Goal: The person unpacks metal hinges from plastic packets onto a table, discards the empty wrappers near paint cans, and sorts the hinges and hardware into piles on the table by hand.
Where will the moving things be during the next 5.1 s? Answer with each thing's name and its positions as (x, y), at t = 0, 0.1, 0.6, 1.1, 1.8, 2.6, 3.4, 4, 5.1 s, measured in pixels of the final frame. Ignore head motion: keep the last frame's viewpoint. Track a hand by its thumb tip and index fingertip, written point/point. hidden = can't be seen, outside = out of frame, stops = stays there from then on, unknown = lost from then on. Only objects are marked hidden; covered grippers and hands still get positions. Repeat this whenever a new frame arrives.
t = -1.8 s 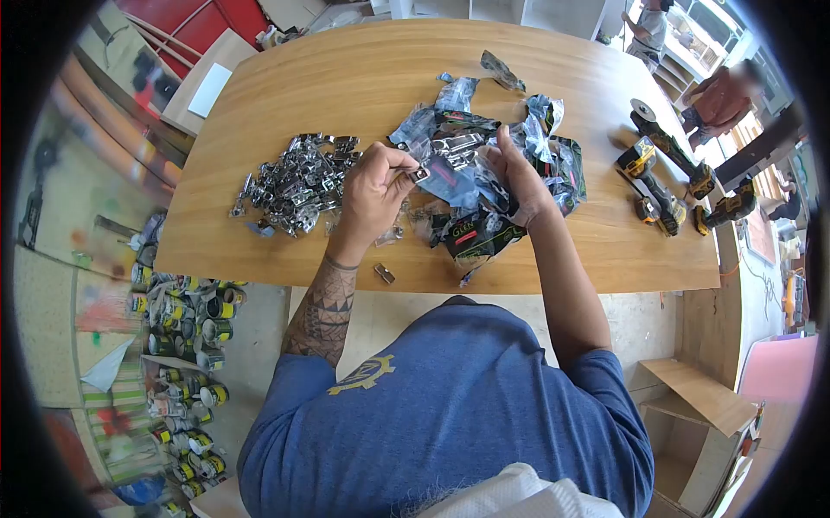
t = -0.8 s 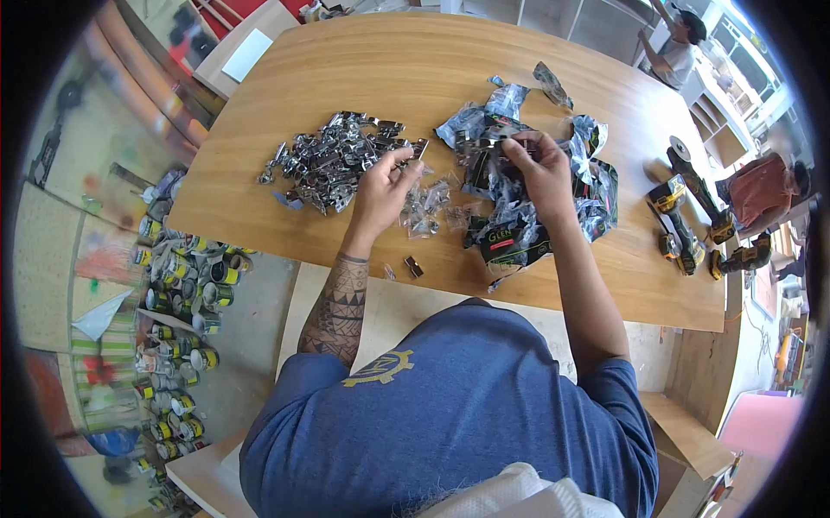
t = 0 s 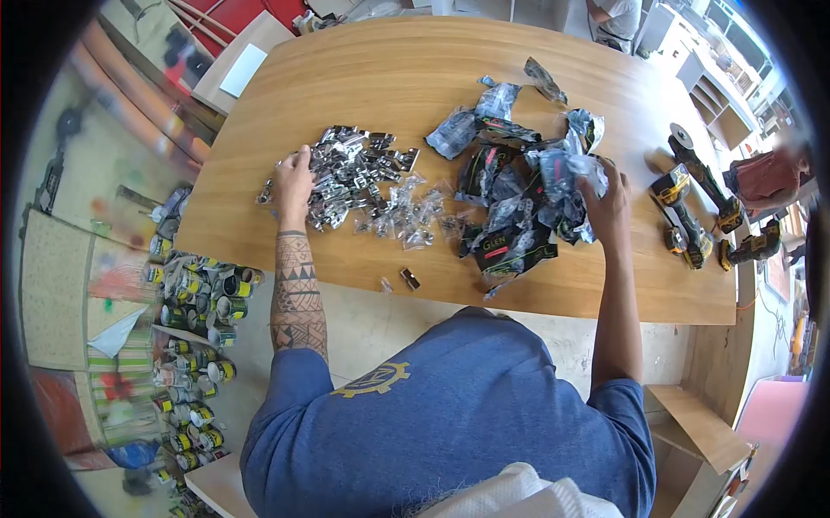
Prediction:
bunch of empty plastic wrappers: (525, 194) (531, 193) (572, 178) (606, 185) (617, 197) (595, 213) (616, 196) (602, 187) (615, 207)
silver-blue plastic wrapper: (497, 100) (497, 100) (497, 100) (497, 100) (497, 100) (497, 100) (497, 100) (497, 100) (646, 167)
dark torn plastic wrapper: (545, 80) (545, 80) (545, 80) (545, 80) (545, 80) (545, 80) (545, 80) (545, 80) (643, 177)
crumpled silver wrapper: (584, 129) (584, 129) (584, 129) (584, 129) (584, 129) (584, 129) (584, 129) (584, 129) (667, 162)
left hand: (303, 148)/(312, 158) (296, 146)/(294, 153) (426, 116)/(421, 110) (547, 162)/(532, 133) (583, 173)/(573, 163) (555, 284)/(551, 204) (589, 207)/(598, 187) (564, 79)/(518, 59) (651, 159)/(666, 155)
right hand: (582, 178)/(600, 159) (588, 183)/(610, 162) (573, 225)/(599, 168) (583, 228)/(595, 153) (593, 191)/(593, 157) (590, 191)/(584, 174) (582, 197)/(596, 172) (588, 183)/(592, 184) (587, 190)/(589, 185)

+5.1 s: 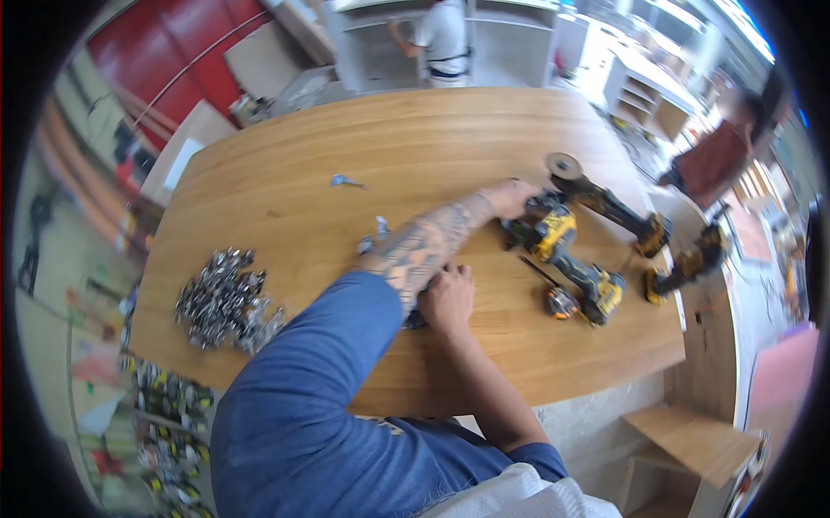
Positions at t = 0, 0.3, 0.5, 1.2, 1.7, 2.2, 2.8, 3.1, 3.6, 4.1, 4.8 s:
bunch of empty plastic wrappers: (418, 308) (398, 285) (396, 282) (411, 294) (252, 468) (206, 506) (140, 449) (133, 432) (122, 440) (122, 454) (105, 411)
silver-blue plastic wrapper: (534, 214) (453, 184) (350, 192) hidden hidden hidden hidden hidden hidden hidden hidden
dark torn plastic wrapper: (521, 232) (460, 197) (359, 201) hidden hidden hidden hidden hidden hidden hidden hidden
crumpled silver wrapper: (547, 205) (459, 164) (347, 178) hidden hidden hidden hidden hidden hidden hidden hidden
left hand: (524, 209)/(544, 196) (455, 171)/(449, 156) (357, 160)/(334, 155) (430, 324)/(402, 266) (290, 492)/(242, 435) (220, 508)/(202, 491) (140, 445)/(133, 446) (140, 430)/(132, 429) (124, 440)/(123, 436) (120, 453)/(122, 448) (101, 415)/(103, 404)
right hand: (423, 280)/(428, 272) (417, 273)/(428, 269) (418, 273)/(429, 269) (420, 276)/(419, 277) (235, 467)/(233, 406) (202, 513)/(196, 486) (143, 435)/(158, 457) (125, 427)/(127, 413) (117, 437)/(120, 435) (117, 447)/(119, 445) (103, 411)/(102, 406)

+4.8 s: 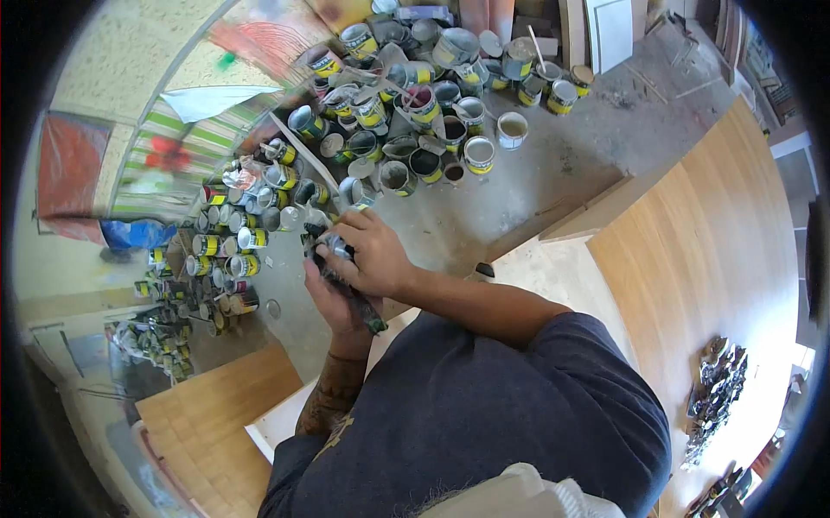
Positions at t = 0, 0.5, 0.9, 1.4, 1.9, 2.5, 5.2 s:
bunch of empty plastic wrappers: (335, 259) (357, 200) (335, 156) (329, 156) (328, 146) (269, 146) (318, 59)
left hand: (303, 260)/(332, 228) (324, 171)/(353, 157) (286, 134)/(302, 125) (281, 139)/(295, 131) (301, 110)/(297, 117) (247, 125)/(249, 123) (284, 112)/(286, 112)
right hand: (326, 260)/(326, 239) (345, 165)/(355, 158) (300, 123)/(308, 125) (275, 139)/(281, 132) (302, 109)/(307, 118) (257, 90)/(269, 77) outside

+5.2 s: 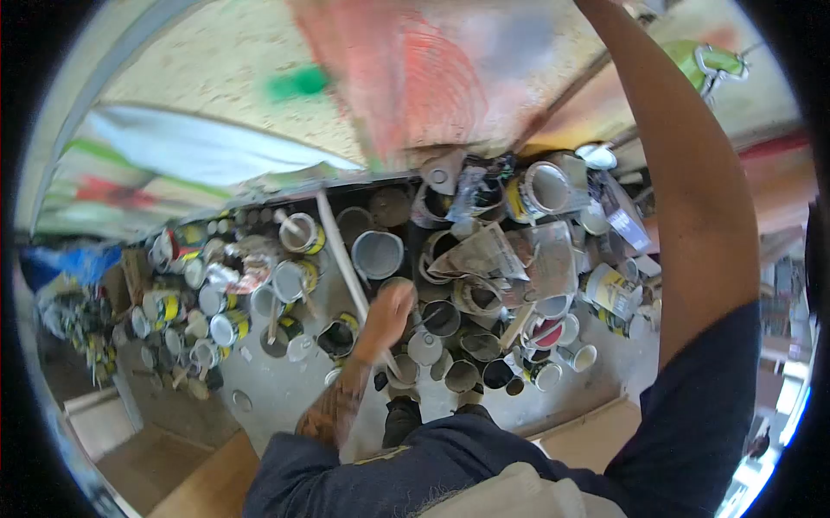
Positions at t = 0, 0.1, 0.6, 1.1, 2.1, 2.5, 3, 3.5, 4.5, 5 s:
left hand: (396, 325)/(395, 315) (377, 386)/(377, 380) (337, 478)/(333, 472) outside outside outside outside outside outside outside

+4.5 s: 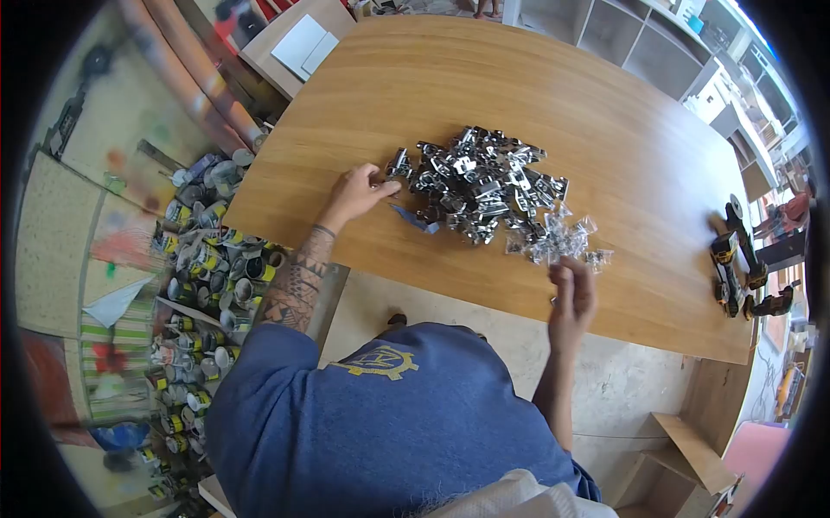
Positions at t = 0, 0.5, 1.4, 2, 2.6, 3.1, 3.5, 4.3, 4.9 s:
thin screwdriver bit: hidden hidden (388, 217) (336, 191) (290, 168) (292, 205) (306, 219) (356, 212) hidden
metal hinge: (393, 168) (382, 194) (379, 230) (335, 216) (331, 191) (323, 176) stops
metal hinge: hidden hidden hidden hidden hidden hidden (334, 140) (237, 187) (200, 205)
left hand: (395, 185)/(378, 177) (370, 203)/(378, 205) (360, 214)/(377, 205) (329, 209)/(327, 209) (270, 174)/(274, 182) (274, 208)/(279, 213) (283, 224)/(288, 227) (325, 213)/(330, 217) (360, 204)/(365, 202)
right hand: (565, 269)/(560, 261) (409, 185)/(398, 179) (417, 200)/(408, 206) (356, 182)/(361, 190) (355, 157)/(350, 166) (379, 147)/(390, 133) (426, 162)/(441, 141) (418, 201)/(422, 183) (407, 216)/(413, 197)

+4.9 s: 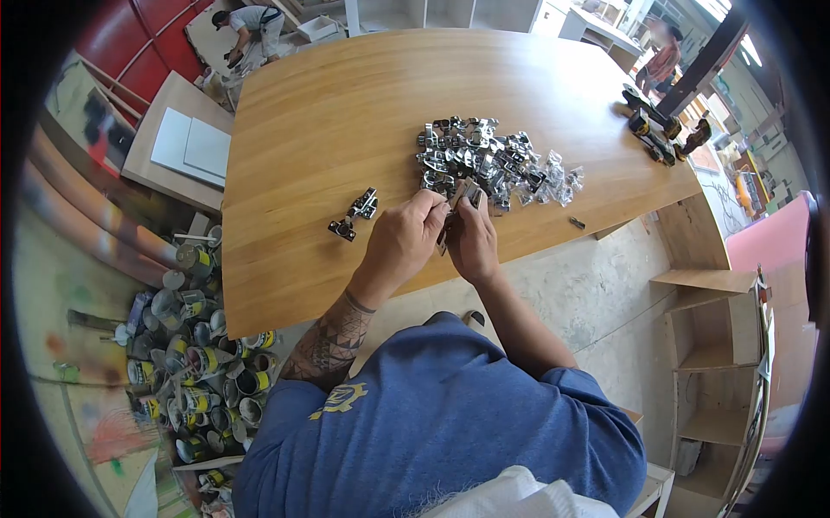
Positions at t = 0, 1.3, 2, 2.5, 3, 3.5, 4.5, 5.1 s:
thin screwdriver bit: hidden (268, 258) (343, 259) (374, 222) (355, 226) (337, 231) (349, 245) (391, 204)
metal hinge: (453, 211) (374, 218) (384, 209) (384, 209) (384, 209) (384, 209) (384, 209) hidden
metal hinge: hidden hidden (446, 145) (454, 141) (420, 192) (377, 208) stops
metal hinge: hidden hidden hidden hidden hidden hidden (476, 114) (425, 195)
left hand: (447, 205)/(440, 204) (268, 263)/(273, 269) (339, 266)/(342, 270) (368, 227)/(368, 227) (409, 197)/(402, 204) (337, 234)/(339, 240) (345, 251)/(347, 257) (397, 208)/(393, 215)
right hand: (460, 208)/(455, 190) (382, 177)/(376, 185) (424, 169)/(442, 146) (470, 117)/(456, 118) (430, 173)/(423, 162) (392, 168)/(387, 152) (495, 105)/(484, 109) (427, 162)/(408, 157)

